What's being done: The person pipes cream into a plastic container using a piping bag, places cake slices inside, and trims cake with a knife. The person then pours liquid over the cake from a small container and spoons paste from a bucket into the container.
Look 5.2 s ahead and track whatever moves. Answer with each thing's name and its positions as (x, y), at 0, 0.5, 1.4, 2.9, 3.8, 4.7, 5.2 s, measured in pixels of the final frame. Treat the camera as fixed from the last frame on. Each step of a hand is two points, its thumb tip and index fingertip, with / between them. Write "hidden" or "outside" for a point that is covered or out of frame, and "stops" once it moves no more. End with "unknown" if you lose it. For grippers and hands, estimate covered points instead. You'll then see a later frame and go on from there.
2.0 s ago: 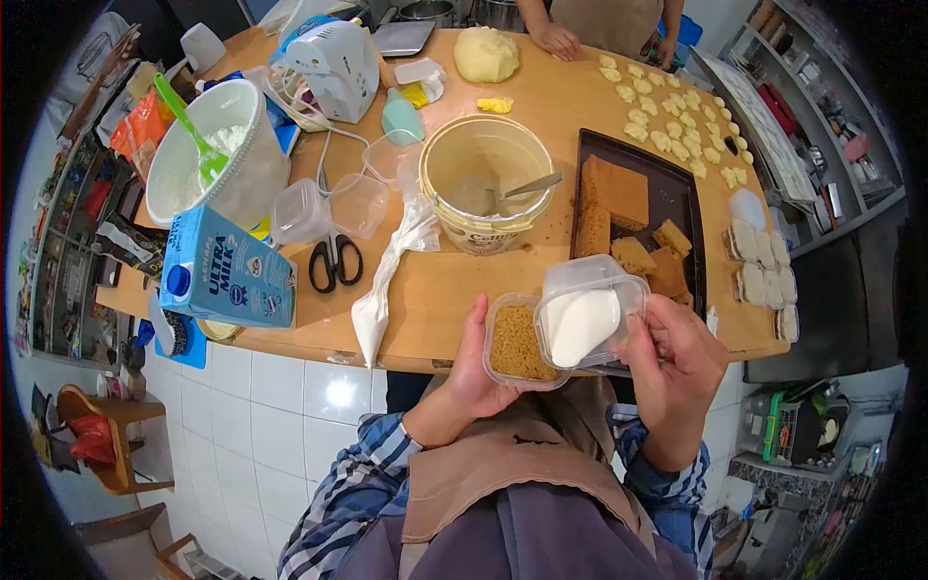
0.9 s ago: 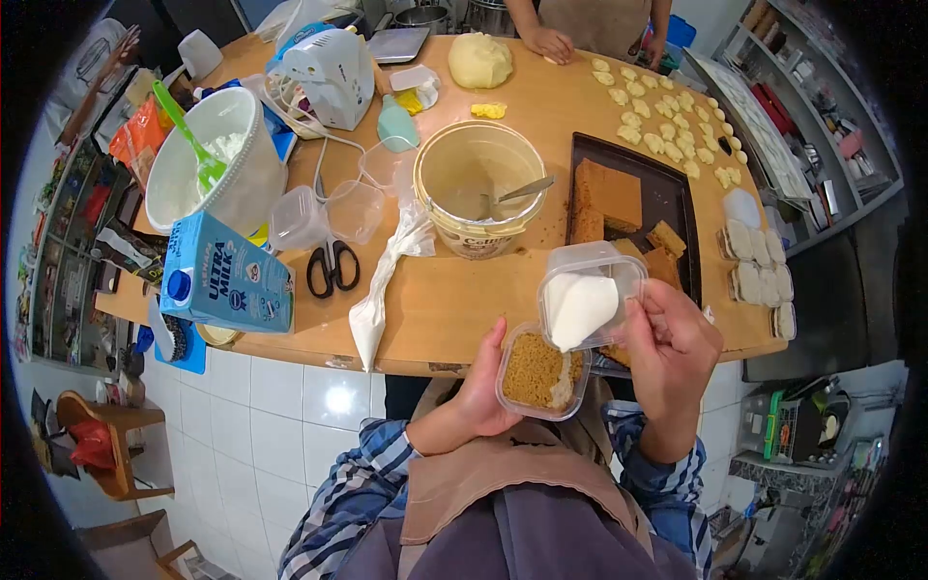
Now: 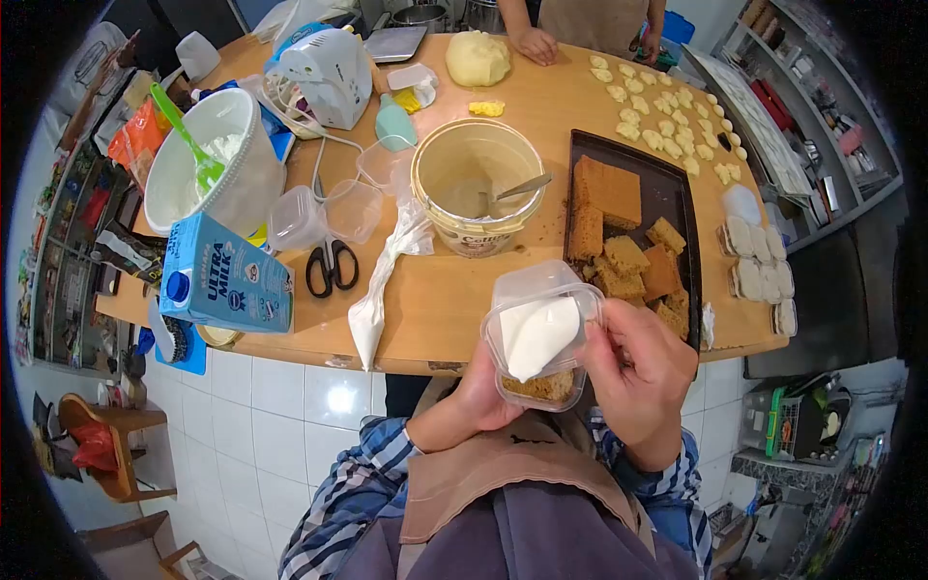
clear plastic container with cake: (539, 381) (532, 369) (537, 370) (421, 342) (413, 348) (409, 350) (390, 309)
small clear container of milk: (541, 319) (573, 310) (589, 304) (520, 296) stops
metal spoon: (512, 191) (512, 191) (512, 191) (512, 191) (499, 202) (490, 192) (485, 186)
left hand: (491, 315)/(557, 313) (480, 312)/(556, 314) (491, 319)/(554, 319) (358, 316)/(434, 304) (350, 324)/(426, 313) (340, 329)/(421, 312) (317, 312)/(395, 271)
right hand: (597, 332)/(601, 309) (619, 323)/(626, 304) (628, 318)/(639, 296) (550, 295)/(546, 290) (503, 179)/(507, 179) (494, 196)/(496, 191) (532, 182)/(523, 181)

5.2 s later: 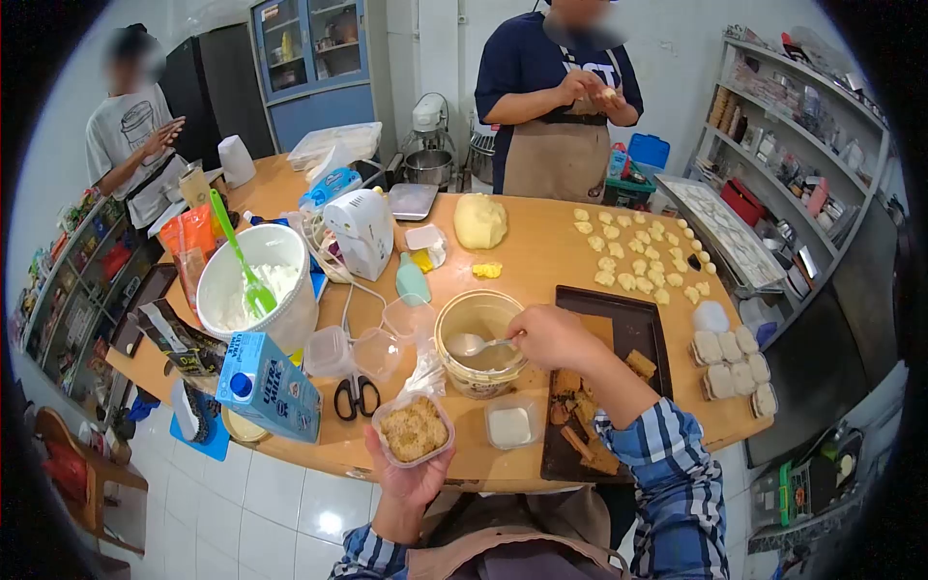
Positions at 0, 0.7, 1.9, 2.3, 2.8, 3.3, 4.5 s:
clear plastic container with cake: (413, 431) (429, 407) (439, 397) (446, 395) (450, 394) (453, 400) (461, 405)
metal spoon: (486, 344) (501, 326) (525, 308) (522, 309) (516, 318) (481, 384) (466, 372)
left hand: (356, 427)/(418, 403) (376, 396)/(430, 378) (388, 386)/(439, 369) (395, 383)/(446, 368) (397, 383)/(449, 368) (393, 386)/(456, 370) (405, 391)/(466, 379)
right hand: (520, 339)/(514, 338) (542, 326)/(538, 322) (570, 307)/(565, 303) (570, 308)/(567, 304) (566, 317)/(560, 313) (528, 379)/(523, 370) (526, 366)/(518, 359)

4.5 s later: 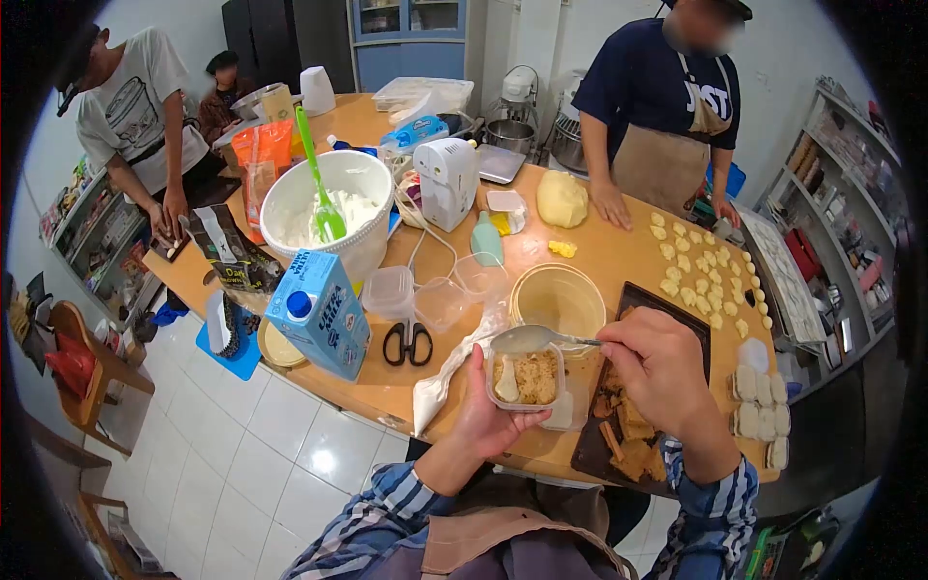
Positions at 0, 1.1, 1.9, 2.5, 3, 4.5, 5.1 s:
clear plastic container with cake: (525, 374) (515, 360) (502, 347) (504, 346) (501, 349) (512, 346) (512, 347)
metal spoon: (555, 339) (560, 331) (585, 308) (551, 323) (588, 300) (614, 290) (586, 308)
left hand: (473, 347)/(535, 349) (463, 336)/(522, 328) (450, 334)/(502, 321) (453, 332)/(507, 321) (447, 335)/(500, 321) (464, 327)/(514, 319) (463, 328)/(514, 320)
right hand: (615, 348)/(607, 339) (606, 345)/(600, 338) (618, 315)/(621, 313) (567, 329)/(570, 323) (628, 312)/(628, 310) (659, 303)/(656, 304) (643, 317)/(639, 318)

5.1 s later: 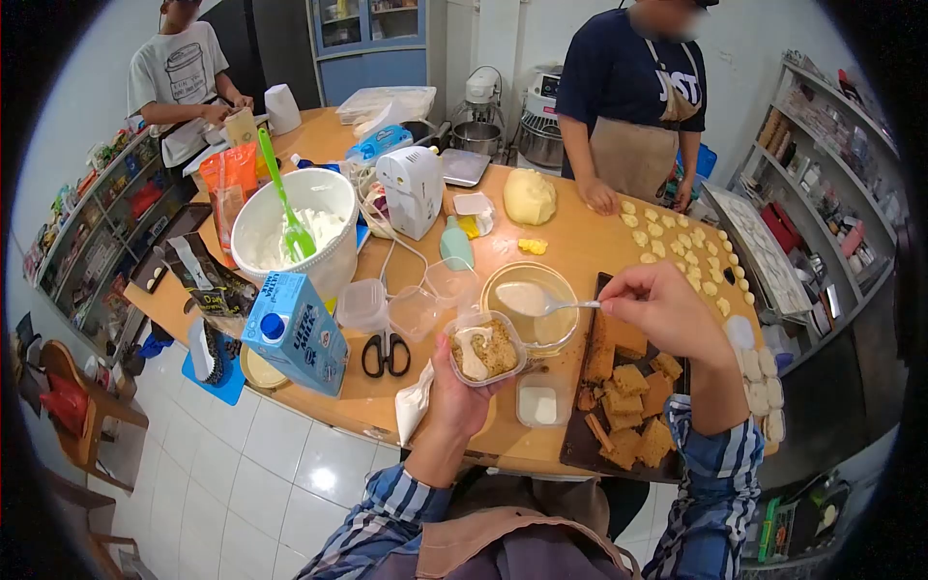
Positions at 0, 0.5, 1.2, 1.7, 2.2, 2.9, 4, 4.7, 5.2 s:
clear plastic container with cake: (484, 349) (488, 353) (486, 357) (484, 363) (483, 370) (481, 373) (484, 357) (467, 360) (471, 357)
metal spoon: (552, 304) (533, 331) (544, 337) (545, 335) (541, 333) (533, 335) (530, 319) (515, 323) (546, 302)
left hand: (433, 335)/(484, 323) (435, 335)/(487, 323) (436, 337)/(487, 328) (431, 340)/(485, 335) (431, 348)/(489, 344) (431, 356)/(490, 350) (434, 345)/(482, 328) (413, 351)/(464, 334) (417, 346)/(470, 331)
right hand: (611, 308)/(607, 309) (585, 329)/(579, 323) (600, 333)/(594, 328) (599, 335)/(597, 329) (595, 335)/(590, 330) (587, 342)/(584, 334) (580, 326)/(576, 328) (532, 320)/(537, 319) (589, 308)/(589, 307)

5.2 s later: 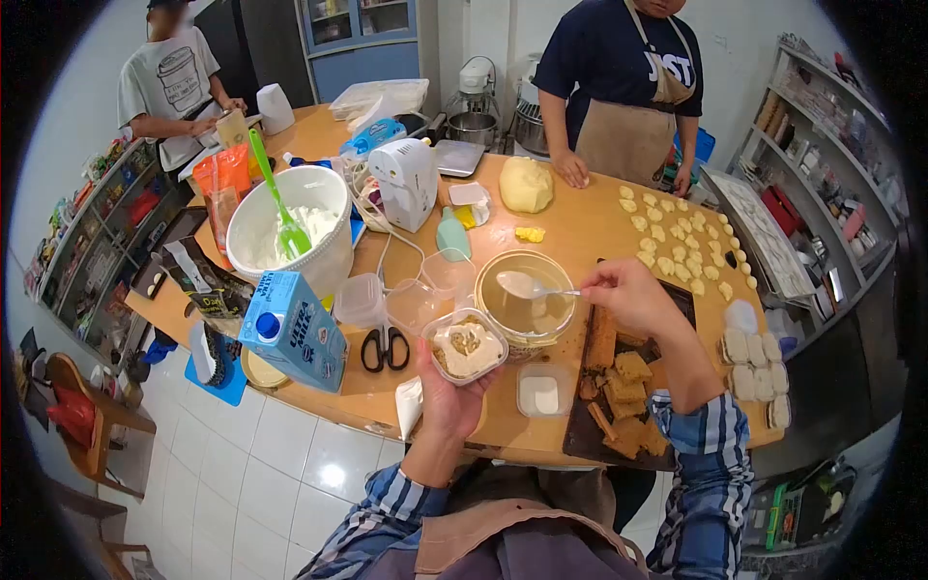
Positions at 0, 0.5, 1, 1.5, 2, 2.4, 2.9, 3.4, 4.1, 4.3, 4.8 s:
clear plastic container with cake: (467, 348) (469, 345) (473, 342) (477, 341) (480, 344) (481, 351) (487, 363) (488, 367) (493, 373) stops
metal spoon: (542, 290) (555, 273) (555, 275) (558, 275) (522, 314) (514, 336) (512, 351) (510, 346) (510, 336) stops
left hand: (412, 339)/(465, 322) (413, 336)/(468, 320) (420, 331)/(474, 315) (425, 331)/(476, 316) (424, 332)/(480, 314) (421, 335)/(485, 320) (425, 340)/(496, 333) (434, 343)/(503, 341) (447, 350)/(512, 353) stops
right hand: (586, 295)/(586, 294) (604, 278)/(600, 279) (604, 281)/(602, 280) (609, 280)/(607, 278) (578, 314)/(573, 308) (564, 334)/(561, 326) (565, 348)/(565, 341) (566, 344)/(566, 337) (570, 337)/(565, 328) (570, 340)/(566, 330) (571, 344)/(566, 335)

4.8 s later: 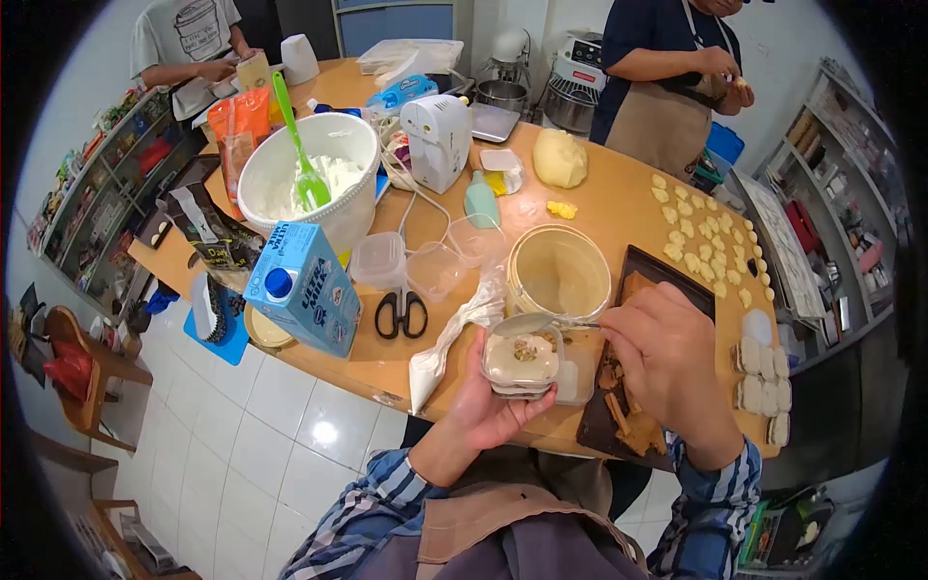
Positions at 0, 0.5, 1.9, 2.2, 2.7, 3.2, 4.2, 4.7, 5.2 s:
metal spoon: (555, 322) (562, 321) (573, 330) (579, 325) (577, 327) (572, 331) (573, 319) (570, 324) (576, 330)
left hand: (475, 329)/(541, 337) (471, 330)/(525, 330) (472, 329)/(525, 325) (471, 327)/(523, 323) (467, 330)/(516, 323) (468, 330)/(517, 321) (463, 336)/(506, 319) (462, 336)/(512, 321) (458, 339)/(505, 319)
right hand: (621, 336)/(618, 327) (627, 343)/(622, 331) (632, 354)/(630, 348) (633, 352)/(633, 347) (629, 356)/(631, 353) (621, 364)/(624, 358) (614, 362)/(619, 352) (608, 369)/(613, 356) (615, 380)/(623, 368)

